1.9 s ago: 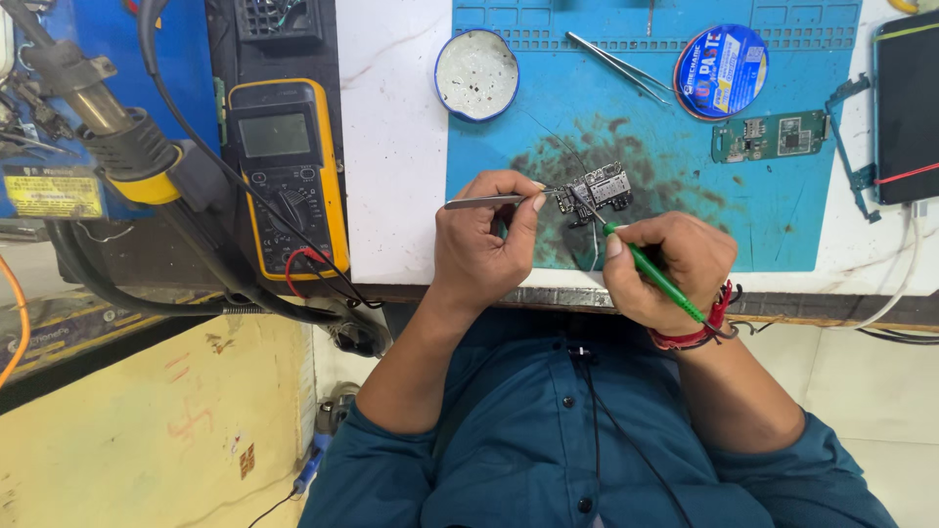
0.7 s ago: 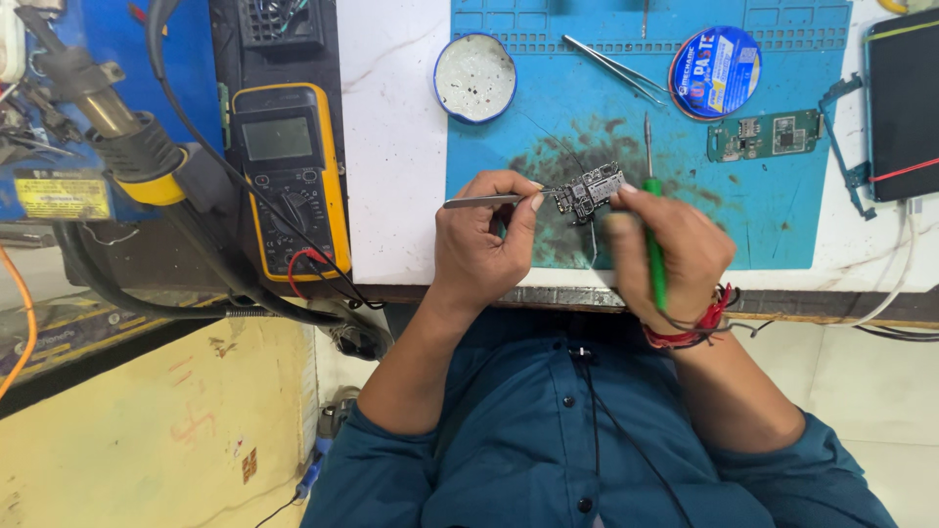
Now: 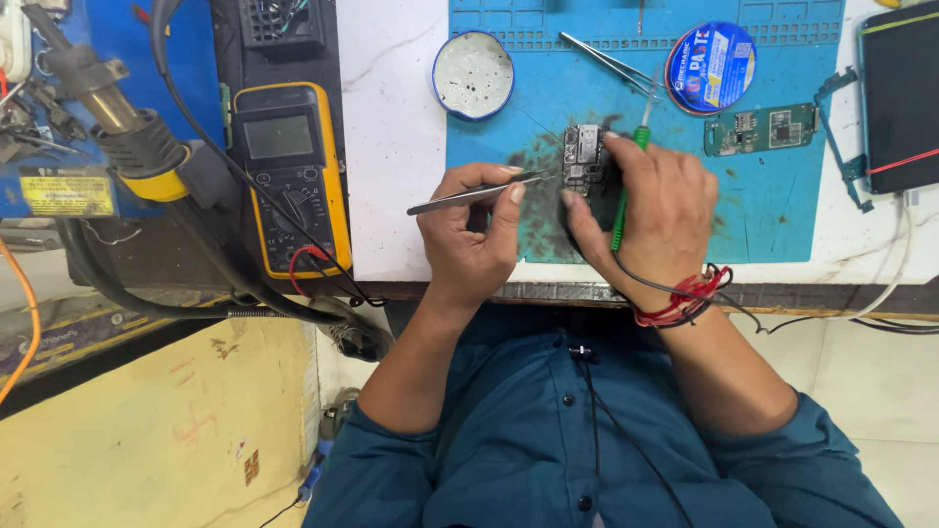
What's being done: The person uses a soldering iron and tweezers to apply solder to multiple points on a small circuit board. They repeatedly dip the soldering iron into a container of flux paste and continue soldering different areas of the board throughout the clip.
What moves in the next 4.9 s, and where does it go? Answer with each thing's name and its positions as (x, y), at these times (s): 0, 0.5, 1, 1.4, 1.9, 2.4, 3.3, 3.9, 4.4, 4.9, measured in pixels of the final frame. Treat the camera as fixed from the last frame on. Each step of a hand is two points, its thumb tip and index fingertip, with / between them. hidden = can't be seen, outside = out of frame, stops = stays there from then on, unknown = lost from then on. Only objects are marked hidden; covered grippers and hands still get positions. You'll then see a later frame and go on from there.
green-handled soldering iron: (631, 172) (582, 188) (618, 174) (671, 230) (664, 254) (658, 252) stops
long steel tweezers: (475, 194) (461, 196) (477, 191) (503, 196) (519, 202) stops
small black circuit board with silver shields: (584, 158) (546, 188) (556, 176) (559, 175) stops
left hand: (516, 187)/(507, 176) (500, 187)/(486, 176) (516, 185)/(507, 172) (538, 189)/(532, 178) (554, 196)/(551, 186) (554, 196)/(548, 185) (548, 191)/(542, 183) stops
right hand: (573, 202)/(612, 141) (586, 205)/(551, 166) (575, 183)/(587, 133) (651, 213)/(661, 204) (638, 231)/(655, 230) (630, 230)/(647, 229) stops

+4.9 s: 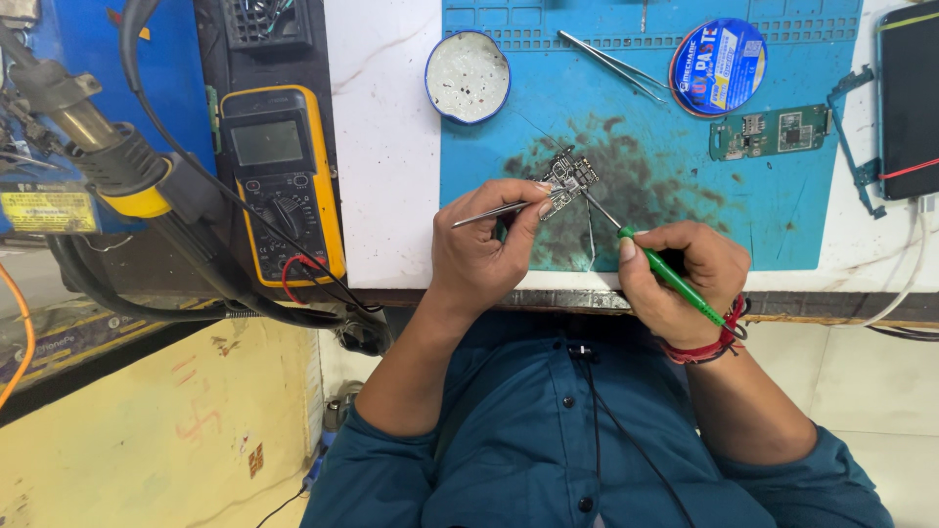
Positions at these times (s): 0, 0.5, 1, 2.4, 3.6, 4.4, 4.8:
green-handled soldering iron: (656, 261) (670, 243) (701, 235) (671, 242) stops
right hand: (628, 238)/(642, 240) (643, 228)/(655, 221) (675, 205)/(678, 215) (647, 217)/(650, 221) stops

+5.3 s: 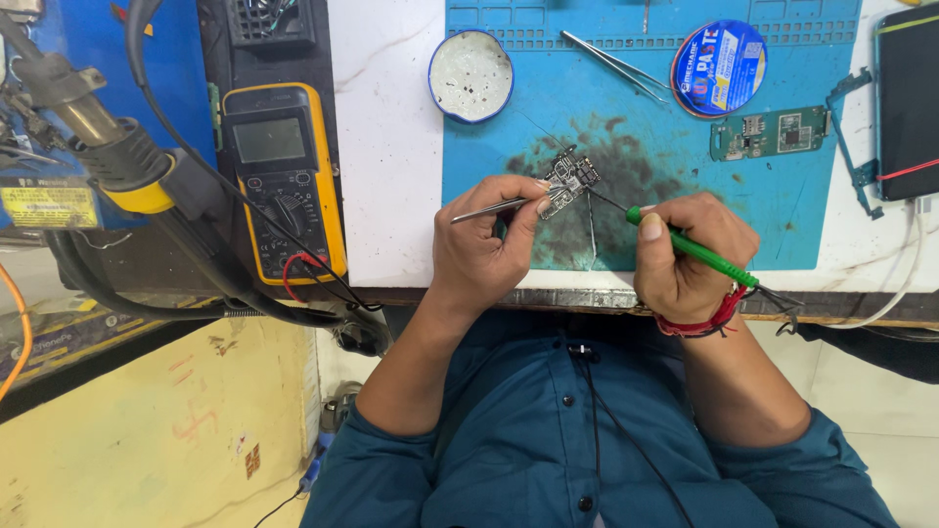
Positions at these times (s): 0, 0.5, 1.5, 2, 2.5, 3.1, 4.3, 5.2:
green-handled soldering iron: (672, 238) (670, 239) (669, 239) (677, 238) (660, 256) (652, 259) stops
long steel tweezers: (508, 205) (507, 204) (506, 204) (505, 199) (496, 185) (498, 189) stops
right hand: (649, 212)/(651, 216) (645, 213)/(647, 220) (645, 212)/(646, 219) (658, 212)/(655, 216) (632, 231)/(649, 227) (622, 232)/(639, 236) (626, 230)/(642, 231) (621, 231)/(634, 231)

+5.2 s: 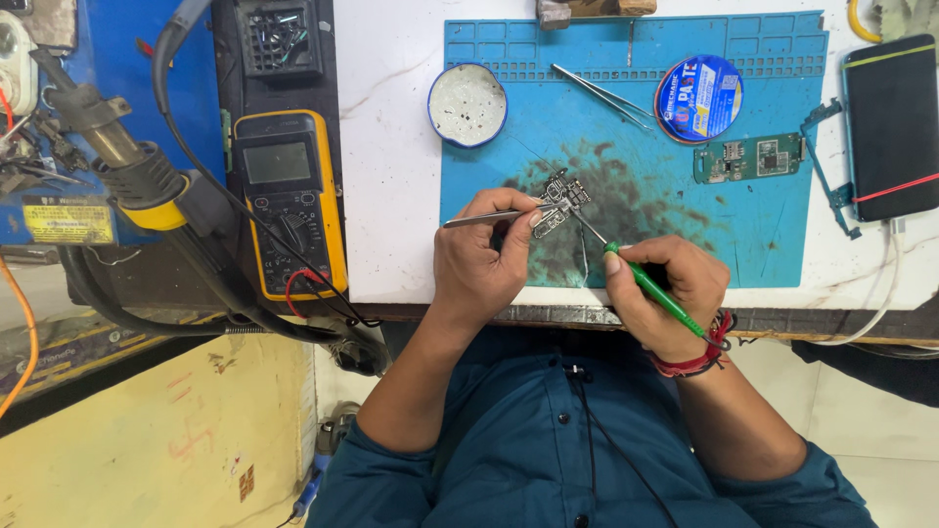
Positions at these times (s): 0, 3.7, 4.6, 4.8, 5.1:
green-handled soldering iron: (641, 277) (812, 86) (656, 269) stops
right hand: (615, 252)/(627, 252) (760, 18)/outside (632, 252)/(645, 244) stops

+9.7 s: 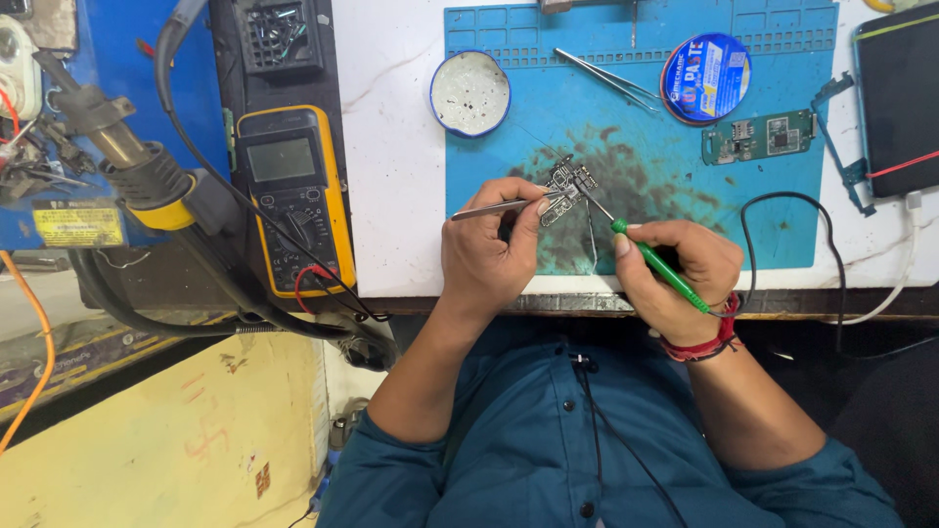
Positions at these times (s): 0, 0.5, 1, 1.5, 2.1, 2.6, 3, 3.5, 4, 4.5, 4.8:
green-handled soldering iron: (648, 255) (652, 251) (651, 251) (653, 254) (650, 257) (653, 256) (653, 258) (703, 204) (718, 120) (735, 17) (621, 147)
long steel tweezers: (508, 205) (509, 206) (509, 205) (508, 205) (507, 205) (507, 205) (507, 205) (508, 206) (501, 214) (471, 209) (459, 208)
left hand: (542, 201)/(535, 191) (543, 201)/(536, 192) (543, 201)/(536, 192) (544, 199)/(537, 192) (543, 199)/(536, 191) (542, 200)/(535, 191) (542, 200)/(535, 190) (543, 200)/(534, 190) (538, 207)/(529, 194) (505, 202)/(496, 189) (483, 202)/(469, 188)
right hand: (624, 237)/(636, 231) (625, 234)/(637, 226) (626, 233)/(637, 224) (629, 233)/(641, 226) (630, 236)/(640, 231) (630, 238)/(640, 234) (630, 238)/(642, 236) (663, 180)/(682, 152) unknown

